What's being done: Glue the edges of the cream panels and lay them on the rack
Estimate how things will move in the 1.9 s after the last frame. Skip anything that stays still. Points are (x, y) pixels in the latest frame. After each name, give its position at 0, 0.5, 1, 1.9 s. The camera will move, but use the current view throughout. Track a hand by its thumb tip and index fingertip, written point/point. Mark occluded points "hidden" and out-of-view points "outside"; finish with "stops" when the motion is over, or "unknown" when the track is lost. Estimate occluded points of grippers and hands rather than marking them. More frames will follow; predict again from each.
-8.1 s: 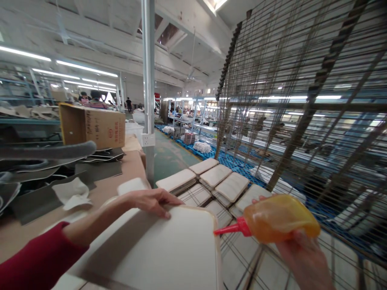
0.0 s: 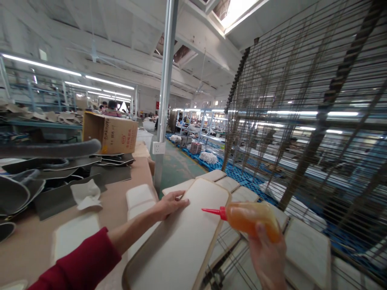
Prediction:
glue squeeze bottle with red nozzle: (249, 219) (248, 241) (252, 210) hidden
left hand: (192, 202)/(193, 196) (183, 209)/(194, 192) (184, 208)/(195, 189) (176, 210)/(192, 190)
right hand: (259, 221)/(263, 210) (254, 245)/(255, 228) (258, 214)/(264, 208) unknown

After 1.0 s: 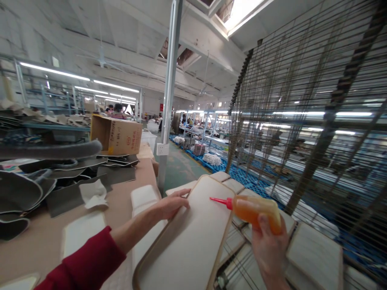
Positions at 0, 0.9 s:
cream rounded rectangular panel: (189, 238) (182, 233)
left hand: (187, 208)/(198, 190) (180, 210)/(195, 191)

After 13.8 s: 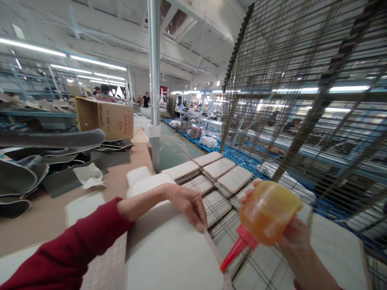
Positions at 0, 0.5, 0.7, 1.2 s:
glue squeeze bottle with red nozzle: (268, 213) (276, 213) (279, 215) (278, 217)
cream rounded rectangular panel: (169, 256) (170, 246) (171, 242) (167, 237)
left hand: (202, 235)/(205, 239) (197, 218)/(197, 221) (195, 211)/(195, 214) (190, 203)/(186, 207)
right hand: (289, 211)/(263, 182) (293, 213)/(272, 191) (293, 218)/(278, 196) (294, 220)/(283, 200)

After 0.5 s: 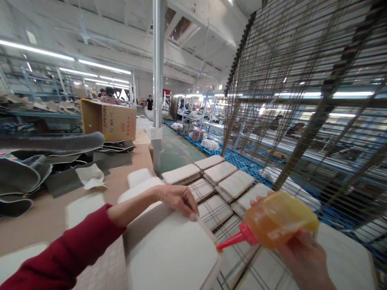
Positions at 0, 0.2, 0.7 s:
cream rounded rectangular panel: (169, 251) (170, 247) (166, 242)
left hand: (197, 223)/(197, 226) (195, 216)/(194, 219) (190, 207)/(187, 211)
right hand: (297, 221)/(274, 198) (296, 226)/(280, 202) (297, 229)/(286, 206)

